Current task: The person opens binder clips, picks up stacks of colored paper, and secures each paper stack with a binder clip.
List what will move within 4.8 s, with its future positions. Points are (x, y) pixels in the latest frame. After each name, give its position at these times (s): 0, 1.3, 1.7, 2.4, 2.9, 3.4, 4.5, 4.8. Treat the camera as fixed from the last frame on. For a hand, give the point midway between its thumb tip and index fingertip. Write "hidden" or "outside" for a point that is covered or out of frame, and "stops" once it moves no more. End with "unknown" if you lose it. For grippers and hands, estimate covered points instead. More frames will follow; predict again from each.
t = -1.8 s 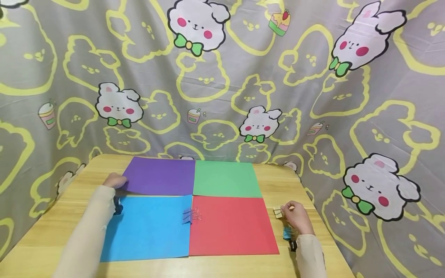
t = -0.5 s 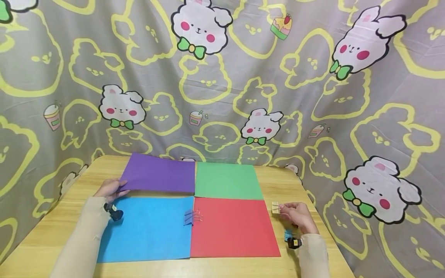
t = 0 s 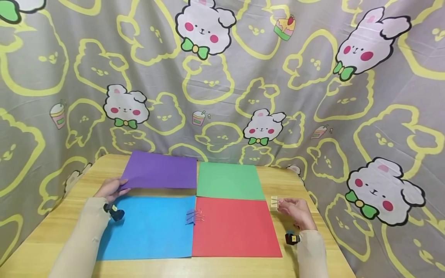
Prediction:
purple paper stack: (161, 171) (174, 169) (182, 170) (191, 175) (195, 177) (201, 178) (206, 180) (208, 182)
yellow binder clip: (274, 203) (260, 187) (258, 188) (254, 187) (252, 187) (250, 187) (247, 184) (246, 185)
left hand: (123, 180) (138, 177) (147, 178) (154, 182) (159, 183) (164, 182) (169, 184) (171, 184)
right hand: (281, 202) (267, 187) (265, 188) (262, 188) (259, 188) (256, 187) (252, 187) (251, 187)

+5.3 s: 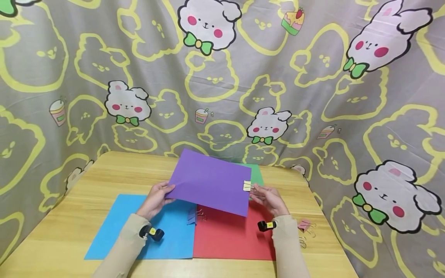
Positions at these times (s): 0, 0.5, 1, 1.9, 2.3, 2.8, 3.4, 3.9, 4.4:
purple paper stack: (211, 182) (211, 182) (211, 182) (211, 180) (211, 180) (210, 182) (206, 185) (193, 177) (181, 173)
yellow binder clip: (248, 186) (247, 186) (247, 185) (246, 183) (247, 181) (246, 182) (243, 180) (228, 170) (217, 166)
left hand: (174, 184) (174, 185) (174, 185) (174, 184) (173, 184) (172, 182) (169, 183) (155, 177) (144, 173)
right hand: (253, 188) (252, 187) (253, 186) (252, 183) (248, 183) (245, 186) (241, 183) (230, 173) (219, 168)

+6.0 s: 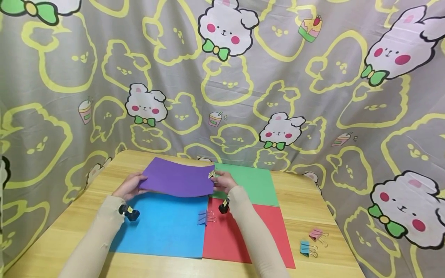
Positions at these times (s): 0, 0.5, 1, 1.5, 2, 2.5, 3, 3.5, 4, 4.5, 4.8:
left hand: (145, 176) (142, 178) (138, 176) (136, 173) (135, 172) (135, 172) (146, 167) (171, 171) (189, 175) (205, 182) (212, 183)
right hand: (212, 177) (211, 178) (208, 174) (206, 174) (204, 174) (205, 173) (215, 168) (247, 171) (293, 182) (314, 229) (314, 244)

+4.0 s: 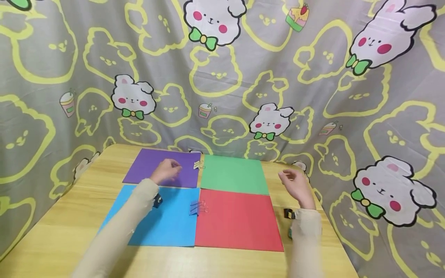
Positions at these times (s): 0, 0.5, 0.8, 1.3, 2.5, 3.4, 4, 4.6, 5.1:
green paper stack: (233, 175) (233, 175) (233, 175) (233, 175) (237, 174) (237, 174) (236, 173) (237, 168) (238, 166)
teal binder clip: (290, 232) (290, 232) (290, 232) (291, 232) (291, 232) (295, 230) (295, 227) stops
left hand: (180, 167) (196, 174) (203, 176) (211, 184) (209, 180) (205, 177) (207, 175) (208, 174) (208, 171)
right hand: (281, 172) (301, 216) (301, 229) (301, 238) (300, 235) (305, 231) (300, 223) stops

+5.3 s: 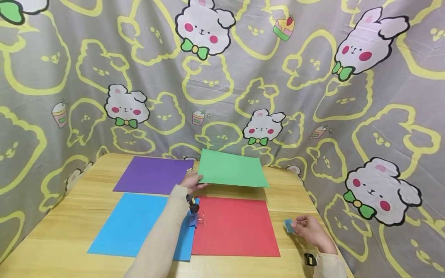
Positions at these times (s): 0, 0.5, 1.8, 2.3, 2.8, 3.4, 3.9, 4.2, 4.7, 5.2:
green paper stack: (232, 169) (227, 166) (217, 163) (213, 166) (209, 171) (207, 173) (207, 175) stops
teal binder clip: (289, 225) (280, 211) (266, 185) (263, 183) (261, 184) (258, 185) stops
left hand: (202, 175) (198, 173) (183, 172) (179, 176) (174, 180) (172, 182) (172, 183) stops
right hand: (296, 224) (287, 210) (271, 185) (269, 183) (267, 185) (265, 185) stops

